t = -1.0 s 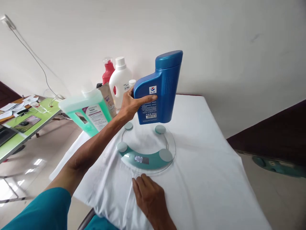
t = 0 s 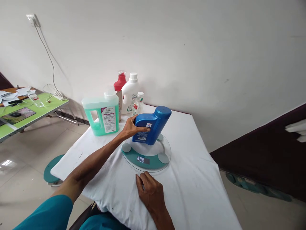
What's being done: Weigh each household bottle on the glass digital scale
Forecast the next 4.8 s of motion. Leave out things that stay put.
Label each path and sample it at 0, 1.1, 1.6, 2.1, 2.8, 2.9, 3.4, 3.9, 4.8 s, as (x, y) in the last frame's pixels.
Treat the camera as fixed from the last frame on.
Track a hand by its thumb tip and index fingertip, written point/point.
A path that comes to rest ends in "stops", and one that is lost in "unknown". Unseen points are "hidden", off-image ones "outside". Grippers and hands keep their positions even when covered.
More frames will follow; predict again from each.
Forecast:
left hand: (150, 131)/(146, 120) (119, 126)/(114, 135) (120, 126)/(112, 135) (120, 126)/(113, 135) (121, 127)/(113, 135) (121, 127)/(114, 135) (122, 127)/(115, 136) (126, 128)/(122, 133) (153, 131)/(146, 121)

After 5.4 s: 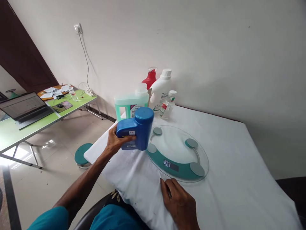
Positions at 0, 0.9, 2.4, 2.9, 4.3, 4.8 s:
small clear bottle with white cap: (167, 105) (167, 105) (167, 105) (184, 130) (185, 135) (185, 135)
left hand: (136, 137)/(129, 127) (136, 131)/(128, 124) (188, 106)/(176, 99) (198, 141)/(186, 127) (156, 135)/(145, 143) (155, 137)/(147, 145)

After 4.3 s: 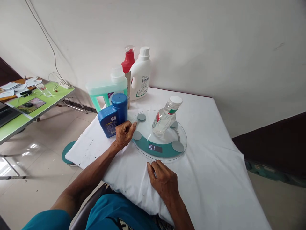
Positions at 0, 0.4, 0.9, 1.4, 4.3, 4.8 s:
small clear bottle with white cap: (165, 118) (165, 118) (165, 118) (165, 118) (218, 81) (220, 81)
left hand: (137, 123)/(128, 133) (137, 125)/(130, 135) (138, 126)/(131, 135) (139, 127)/(132, 136) (216, 93)/(208, 86) (220, 97)/(211, 83)

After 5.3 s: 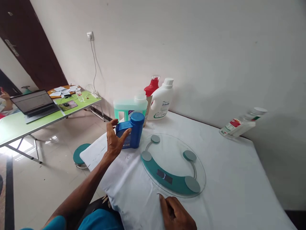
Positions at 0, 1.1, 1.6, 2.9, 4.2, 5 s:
blue plastic bottle: (130, 132) (143, 126) (180, 138) stops
left hand: (130, 128)/(119, 120) (145, 125)/(134, 117) (187, 138)/(173, 130) (142, 131)/(134, 138) stops

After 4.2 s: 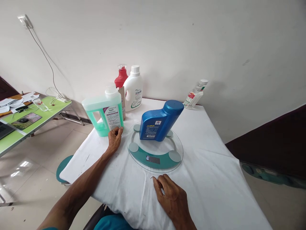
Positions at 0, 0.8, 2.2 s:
left hand: (122, 127)/(118, 137) (124, 127)/(119, 137) (160, 129)/(148, 112)

